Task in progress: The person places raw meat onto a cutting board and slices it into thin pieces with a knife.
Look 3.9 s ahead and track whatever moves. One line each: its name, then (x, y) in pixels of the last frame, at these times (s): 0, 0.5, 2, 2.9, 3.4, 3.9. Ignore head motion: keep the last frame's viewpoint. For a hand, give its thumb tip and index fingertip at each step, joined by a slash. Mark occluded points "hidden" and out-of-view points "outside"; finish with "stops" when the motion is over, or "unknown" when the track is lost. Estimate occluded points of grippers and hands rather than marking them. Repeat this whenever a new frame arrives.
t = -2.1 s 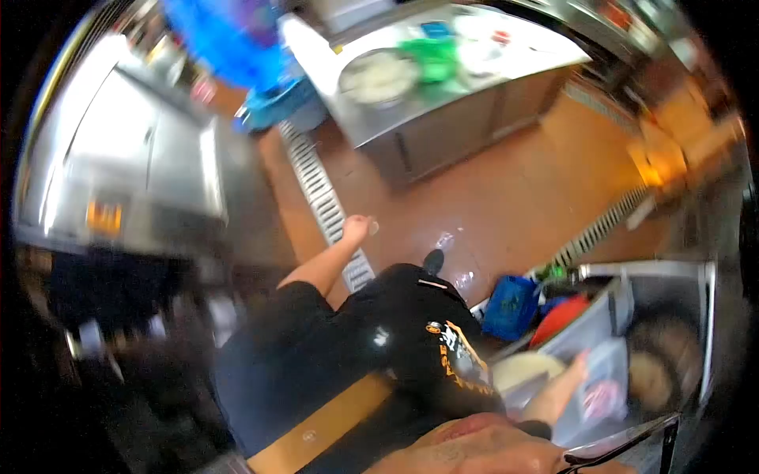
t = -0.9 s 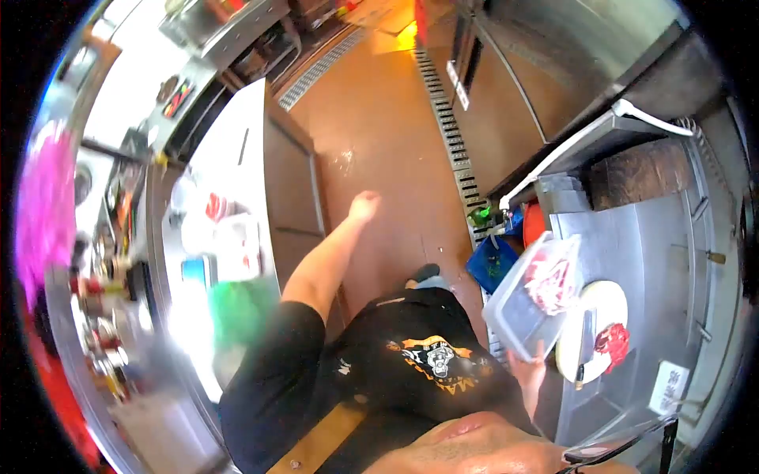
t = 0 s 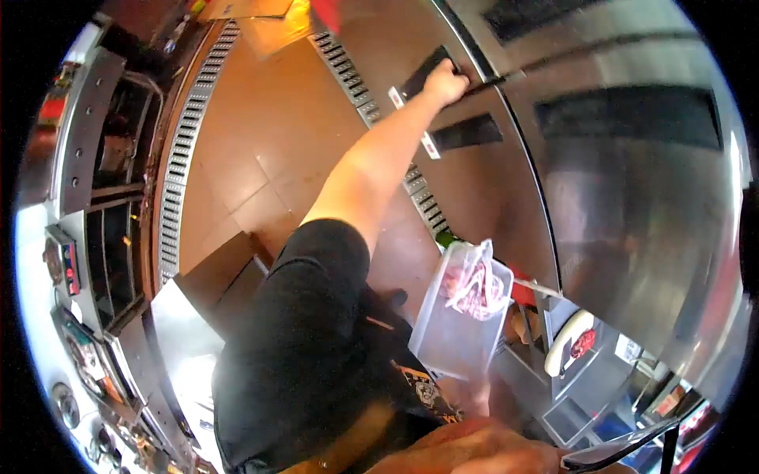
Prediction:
clear plastic tub with bagged meat: (463, 310) (399, 74) outside hidden hidden hidden
stainless steel fridge door: (409, 41) (256, 63) (209, 8) (306, 135) (407, 173) (407, 173)
small white tray with meat scraps: hidden hidden hidden (307, 443) (323, 411) (378, 317)
left hand: (459, 80)/(451, 72) (230, 36)/(218, 51) (195, 48)/(184, 52) (309, 432)/(312, 420) (340, 418)/(337, 411) (358, 328)/(358, 321)
right hand: (468, 371)/(480, 349) (428, 123)/(427, 114) (252, 45)/(248, 25) (306, 81)/(323, 53) (439, 318)/(436, 306) (451, 355)/(454, 350)

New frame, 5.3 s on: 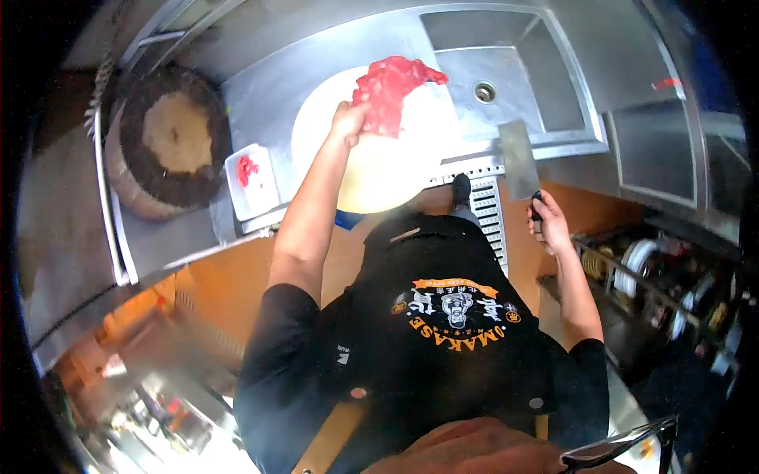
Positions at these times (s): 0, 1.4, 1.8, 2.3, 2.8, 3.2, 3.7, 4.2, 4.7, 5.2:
cleaver with black handle: (518, 160) (453, 79) (395, 108) (394, 102) (393, 96) (383, 96) (354, 116) (341, 115) (331, 112) (311, 108)
slab of raw red meat: (391, 90) (361, 166) (359, 166) (350, 160) (351, 158) (357, 164) (356, 168) (361, 175) stops
left hand: (374, 102)/(372, 100) (338, 186)/(319, 183) (365, 139)/(338, 126) (348, 131)/(342, 116) (334, 128)/(320, 122) (354, 135)/(340, 121) stops
right hand: (534, 201)/(529, 192) (496, 111)/(491, 97) (448, 144)/(441, 126) (446, 136)/(439, 124) (447, 133)/(434, 118) (437, 134)/(427, 118) (418, 147)/(402, 129) (401, 141)/(388, 127) (391, 126)/(380, 117) (362, 117)/(353, 111)

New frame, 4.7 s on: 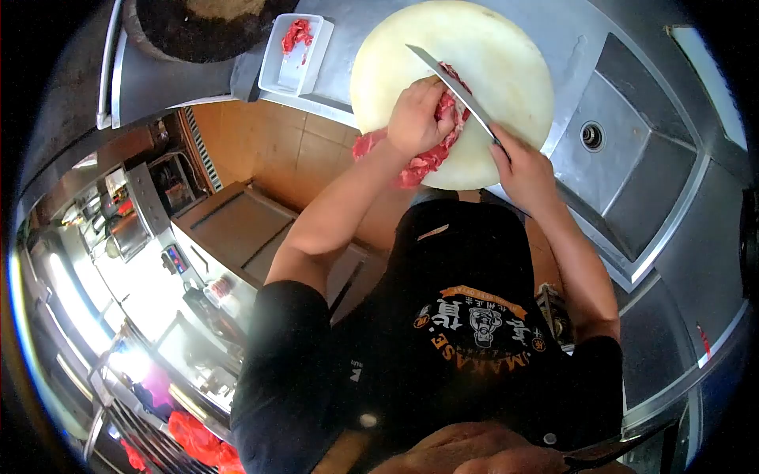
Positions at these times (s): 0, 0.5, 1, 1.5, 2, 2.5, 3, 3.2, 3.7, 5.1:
cleaver with black handle: (449, 85) (430, 56) (473, 114) (465, 100) (461, 85) (433, 76) (421, 48) (465, 85) (435, 81) (427, 82)
slab of raw red meat: (422, 145) (424, 144) (424, 146) (422, 147) (412, 140) (413, 140) (411, 139) (407, 136) (409, 136) (403, 140)
right hand: (494, 151)/(493, 127) (475, 106)/(472, 87) (519, 180)/(517, 157) (507, 156)/(502, 136) (506, 129)/(501, 111) (492, 132)/(487, 116) (459, 69)/(456, 58) (513, 131)/(509, 113) (500, 132)/(493, 115) (500, 132)/(492, 115)

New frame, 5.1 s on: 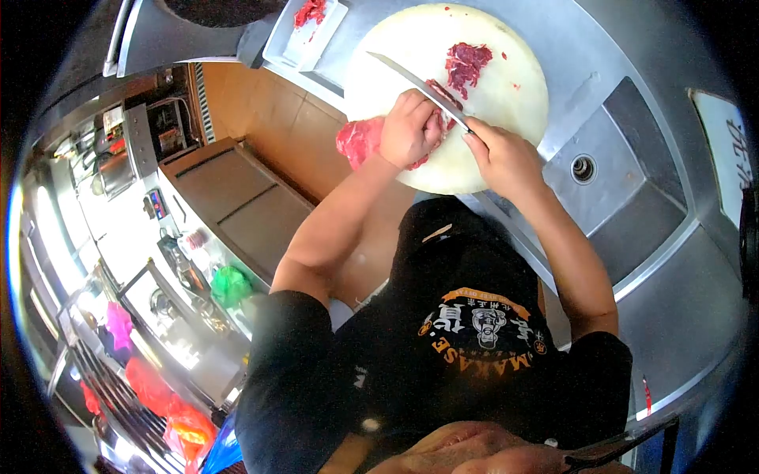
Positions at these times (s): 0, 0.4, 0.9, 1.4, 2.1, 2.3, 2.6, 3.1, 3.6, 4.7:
cleaver with black handle: (416, 84) (423, 85) (429, 35) (422, 93) (421, 84) (425, 42) (459, 129) (455, 122) (393, 57) (390, 60)
right hand: (477, 148)/(475, 129) (480, 146)/(477, 131) (467, 85)/(467, 72) (482, 156)/(479, 138) (467, 130)/(466, 115) (465, 94)/(463, 81) (508, 199)/(508, 177) (493, 173)/(492, 155) (453, 107)/(452, 95) (441, 99)/(439, 88)

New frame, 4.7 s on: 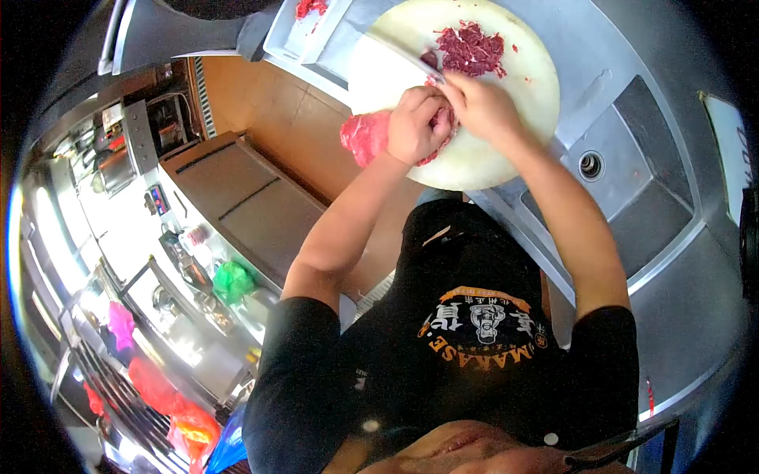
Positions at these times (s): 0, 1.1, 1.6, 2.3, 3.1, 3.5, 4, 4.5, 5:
cleaver with black handle: (396, 50) (432, 85) (463, 123) (435, 92) (462, 124) (456, 113) (388, 56) (447, 102) (476, 136)
left hand: (445, 115)/(447, 105) (444, 112)/(446, 103) (445, 120)/(448, 107) (447, 119)/(450, 108) (449, 121)/(448, 111) (447, 120)/(449, 111) (448, 122)/(450, 111) (445, 128)/(444, 117) (449, 135)/(452, 121)
right hand: (451, 91)/(448, 80) (481, 134)/(478, 120) (514, 189)/(515, 167) (489, 152)/(487, 138) (511, 188)/(512, 168) (499, 166)/(498, 150) (449, 98)/(448, 88) (496, 157)/(495, 138) (525, 207)/(525, 183)

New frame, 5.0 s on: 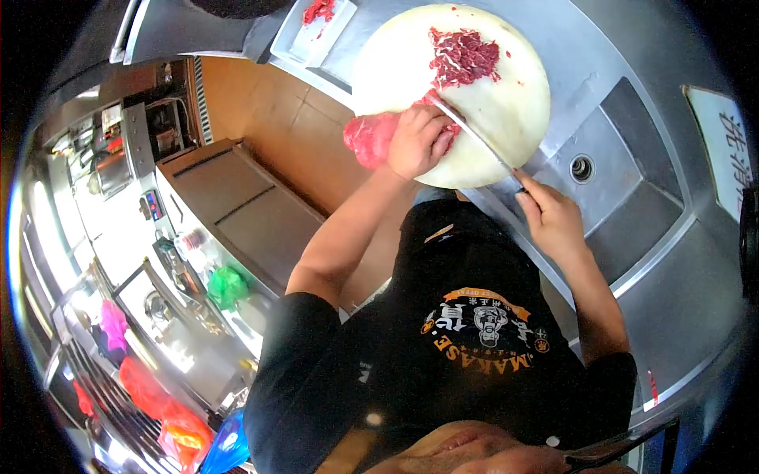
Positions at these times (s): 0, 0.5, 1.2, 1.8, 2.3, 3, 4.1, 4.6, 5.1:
cleaver with black handle: (473, 133) (429, 100) (397, 74) (457, 127) (435, 105) (457, 112) (424, 99) (452, 131) (452, 130)
right hand: (521, 197)/(520, 175) (479, 155)/(478, 138) (450, 110)/(449, 100) (503, 188)/(503, 166) (485, 160)/(483, 145) (491, 148)/(489, 132) (469, 140)/(467, 128) (504, 189)/(502, 168) (494, 186)/(493, 167)

